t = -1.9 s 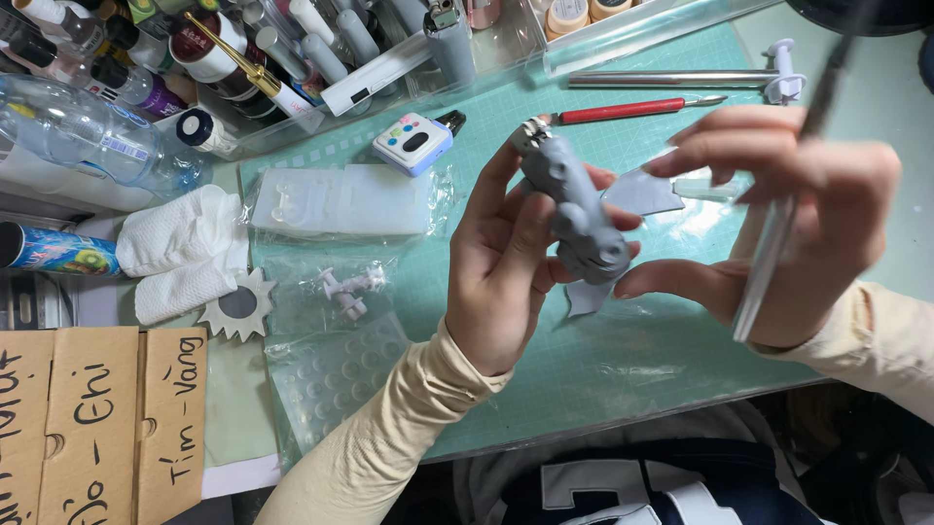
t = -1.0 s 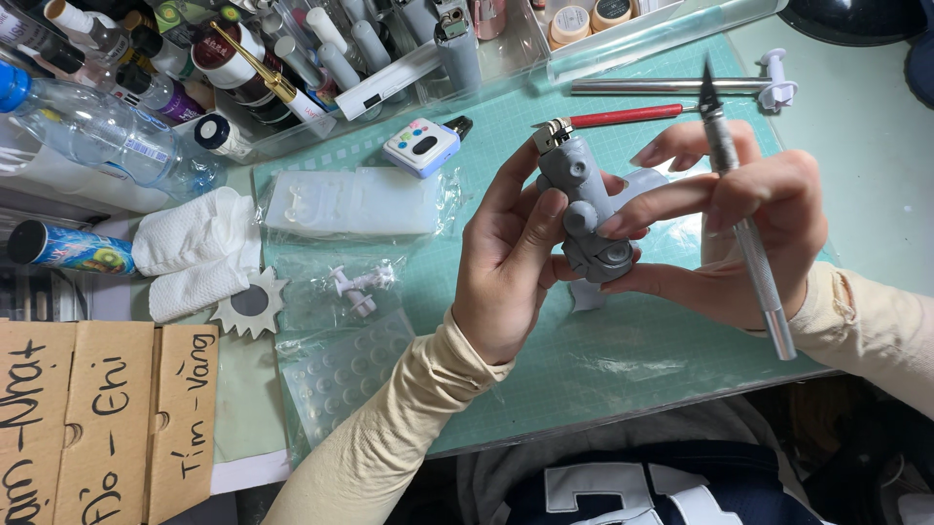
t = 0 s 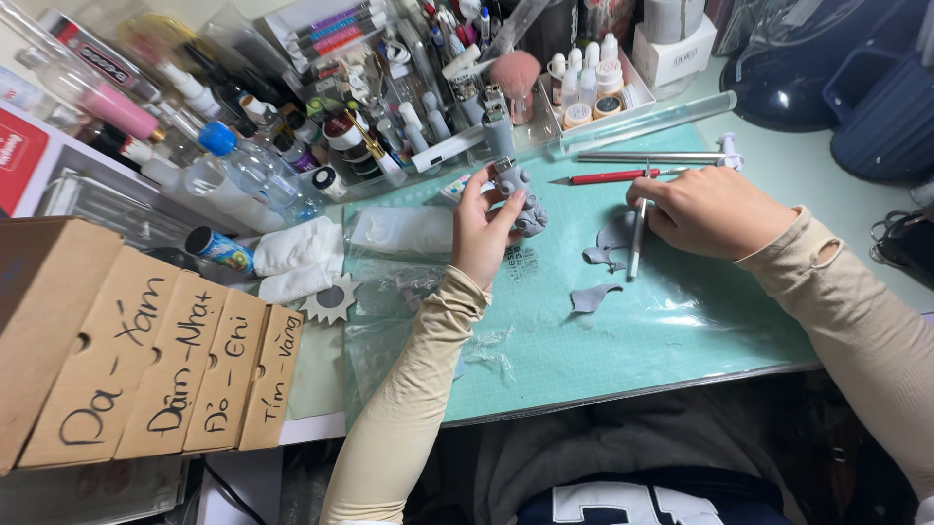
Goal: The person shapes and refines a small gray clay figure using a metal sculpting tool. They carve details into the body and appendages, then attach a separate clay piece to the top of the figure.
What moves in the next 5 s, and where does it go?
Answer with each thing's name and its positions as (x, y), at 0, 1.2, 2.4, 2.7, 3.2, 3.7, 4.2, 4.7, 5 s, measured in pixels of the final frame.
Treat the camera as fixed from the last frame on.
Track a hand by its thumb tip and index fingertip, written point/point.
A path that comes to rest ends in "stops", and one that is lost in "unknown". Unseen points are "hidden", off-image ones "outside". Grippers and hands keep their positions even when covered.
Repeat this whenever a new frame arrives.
gray clay-covered lighter: (517, 200) (529, 225) stops
silver craft knife: (639, 226) (639, 236) (646, 198) (654, 191) stops
small pointed gray clay strip: (593, 298) (593, 298) (597, 295) (576, 287) (575, 278) (598, 258) (607, 254) (612, 259) (612, 271)
left hand: (519, 193)/(507, 166) (527, 220)/(509, 199) (593, 295)/(587, 285) (567, 280)/(578, 274) (569, 289)/(564, 270) (582, 278)/(586, 244) (591, 255)/(585, 238) (591, 262)/(588, 241) (600, 269)/(594, 248)
right hand: (655, 214)/(641, 196) (635, 226)/(628, 210) (665, 200)/(658, 180) (642, 223)/(637, 205) (593, 282)/(582, 263) (628, 253)/(615, 249) (608, 294)/(602, 242) (639, 254)/(636, 251) (625, 274)/(616, 259)

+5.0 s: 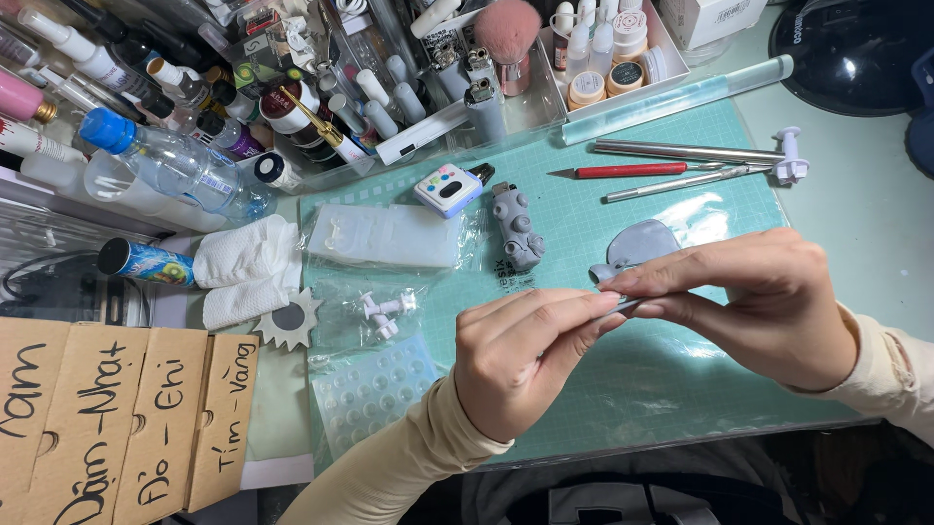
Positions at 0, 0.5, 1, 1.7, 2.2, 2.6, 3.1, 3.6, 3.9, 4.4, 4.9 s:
gray clay-covered lighter: (515, 227) (515, 227) (517, 231) (588, 263) (625, 287) (637, 278) (640, 293) (643, 287) (639, 289) (647, 303) (649, 312)
small pointed gray clay strip: (628, 306) (698, 164) (710, 152) (660, 361) (834, 126) (777, 108) (781, 219) (731, 266) (705, 293) (687, 298) (671, 299)
left hand: (613, 319)/(606, 294) (535, 291)/(471, 155) (536, 275)/(500, 158) (619, 314)/(554, 243) (641, 383)/(515, 198) (624, 366)/(615, 213) (619, 378)/(638, 255) (634, 377)/(648, 253) (639, 376)/(659, 253) (632, 386)/(655, 268) (631, 392)/(661, 278)
right hand: (645, 308)/(633, 288) (752, 138)/(719, 164) (735, 142)/(712, 147) (702, 356)/(707, 333) (868, 101)/(841, 109) (798, 123)/(788, 56) (784, 216)/(770, 165) (756, 265)/(737, 174) (738, 281)/(743, 164) (719, 288)/(692, 239) (723, 317)/(671, 294)

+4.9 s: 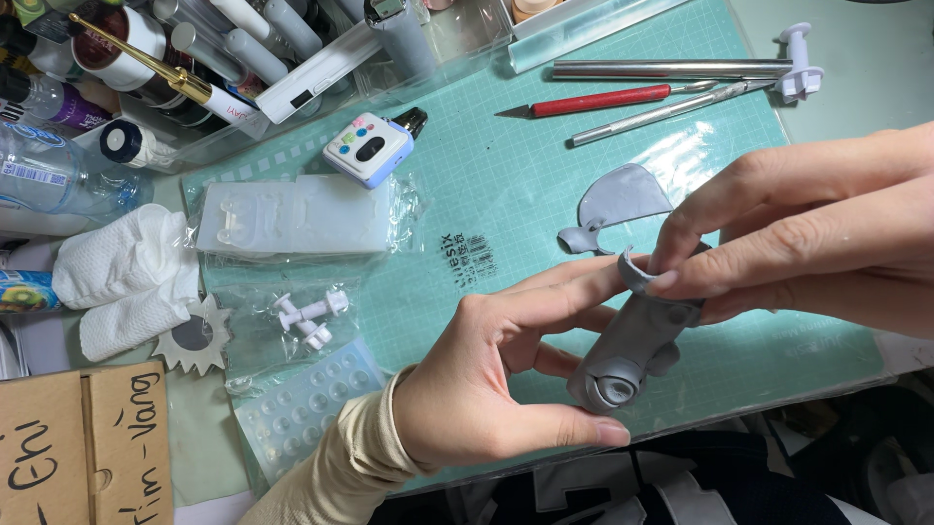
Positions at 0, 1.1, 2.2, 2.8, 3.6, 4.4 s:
gray clay-covered lighter: (636, 337) (636, 342) (634, 352) (632, 314) (633, 326) (631, 326)
small pointed gray clay strip: (657, 287) (661, 289) (659, 308) (666, 265) (655, 283) (654, 275)
left hand: (617, 442)/(647, 272) (624, 444)/(649, 272) (620, 447)/(611, 220) (624, 427)/(581, 178) (636, 435)/(589, 206) (625, 434)/(582, 202)
right hand: (725, 312)/(661, 294) (726, 312)/(657, 293) (724, 332)/(653, 309) (733, 262)/(684, 201) (707, 312)/(660, 313) (695, 303)/(643, 303)

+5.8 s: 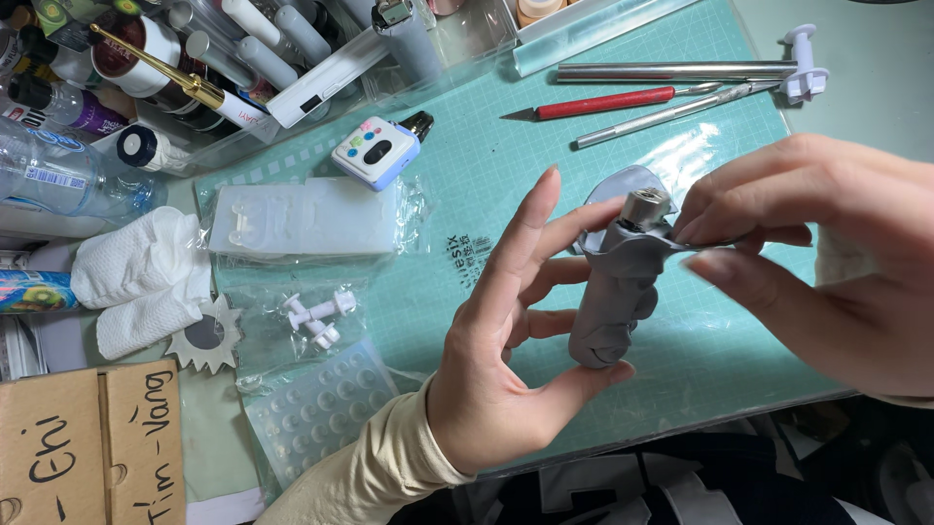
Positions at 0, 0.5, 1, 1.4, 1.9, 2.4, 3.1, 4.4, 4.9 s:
gray clay-covered lighter: (619, 283) (606, 280) (617, 286) (621, 289) (623, 290) (622, 291) (623, 293) (603, 295) (621, 322)
small pointed gray clay strip: (645, 252) (631, 251) (651, 257) (646, 258) (645, 258) (648, 257) (652, 256) (625, 252) (649, 298)
left hand: (628, 379)/(546, 172) (627, 369)/(529, 165) (627, 376)/(562, 191) (636, 387)/(595, 272) (641, 383)/(611, 298) (639, 383)/(611, 289) (642, 388)/(622, 291) (629, 406)/(550, 306) (628, 403)/(562, 326)
right hand: (699, 259)/(699, 221) (682, 254)/(679, 232) (699, 247)/(695, 236) (685, 248)/(685, 237) (682, 250)/(682, 235) (690, 251)/(685, 236) (696, 264)/(688, 244) (685, 289)/(632, 277) (781, 358)/(694, 324)

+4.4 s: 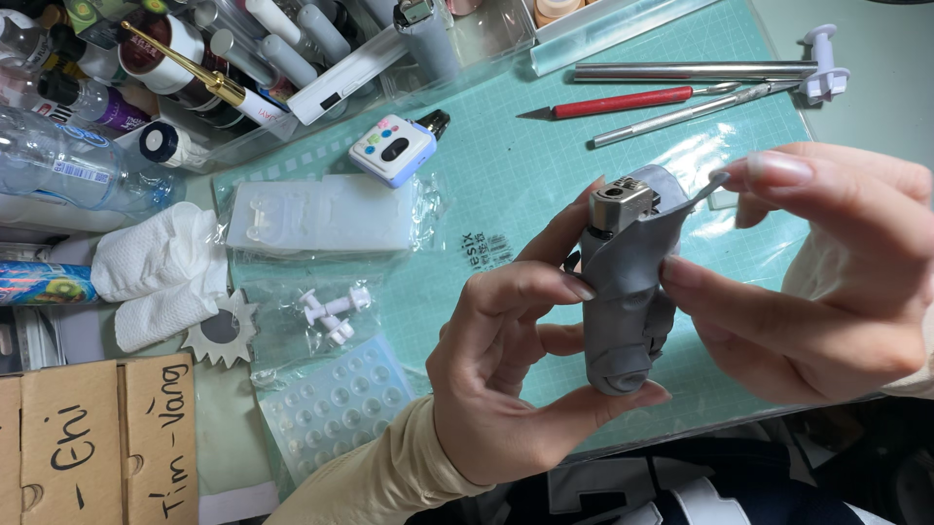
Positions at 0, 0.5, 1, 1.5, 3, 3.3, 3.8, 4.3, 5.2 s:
gray clay-covered lighter: (625, 287) (642, 314) (646, 314) (531, 228) (627, 332) (637, 344) stops
silver craft knife: (690, 112) (690, 112) (690, 112) (690, 112) (768, 255) (764, 276) (779, 290) (775, 296) (781, 298)
small pointed gray clay strip: (647, 245) (672, 291) (675, 284) (514, 154) (643, 306) (654, 318) stops
left hand: (648, 399)/(572, 297) (647, 396)/(584, 317) (641, 391)/(583, 301) (587, 329)/(461, 132) (654, 428)/(617, 243) (655, 439)/(636, 255) (657, 424)/(639, 263) (652, 425)/(639, 265) (651, 402)/(639, 276)
right hand: (705, 284)/(653, 271) (807, 353)/(716, 318) (869, 391)/(704, 302) (763, 98)/(758, 64) (806, 270)/(807, 263) (793, 257)/(809, 272) (782, 293)/(822, 314) (770, 307)/(797, 321) (742, 302)/(769, 323)

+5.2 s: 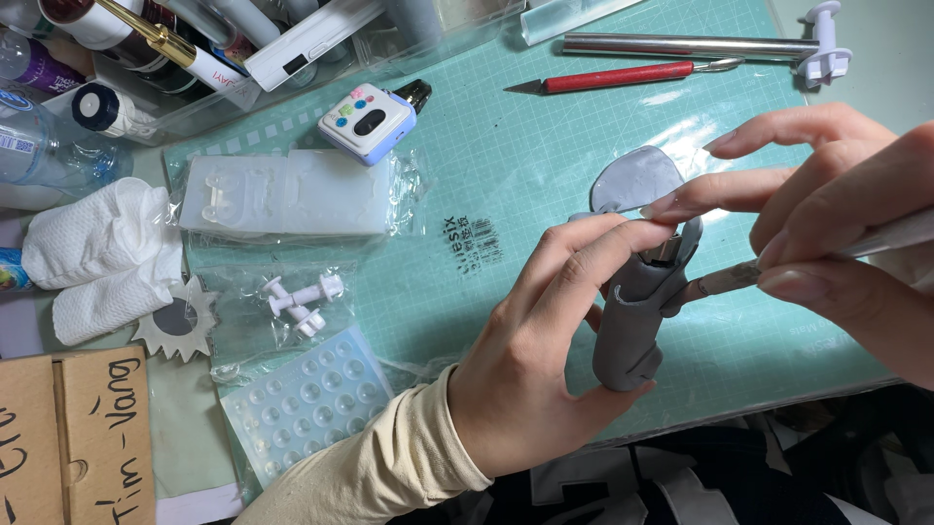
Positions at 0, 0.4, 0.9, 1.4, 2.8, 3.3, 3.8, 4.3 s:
silver craft knife: (810, 261) (817, 259) (828, 256) (831, 270) (827, 283) (833, 282) (832, 295) (824, 299)
left hand: (651, 377)/(650, 240) (652, 364)/(651, 242) (656, 367)/(658, 248) (661, 357)/(655, 249) (658, 367)/(643, 256) (664, 380)/(635, 253) (673, 393)/(621, 253) (677, 401)/(608, 248)
right hand: (756, 270)/(779, 293) (783, 269)/(782, 297) (812, 257)/(793, 285) (819, 271)/(805, 302) (867, 288)/(821, 298) (879, 289)/(832, 279) (843, 322)/(813, 295) (838, 317)/(807, 301)

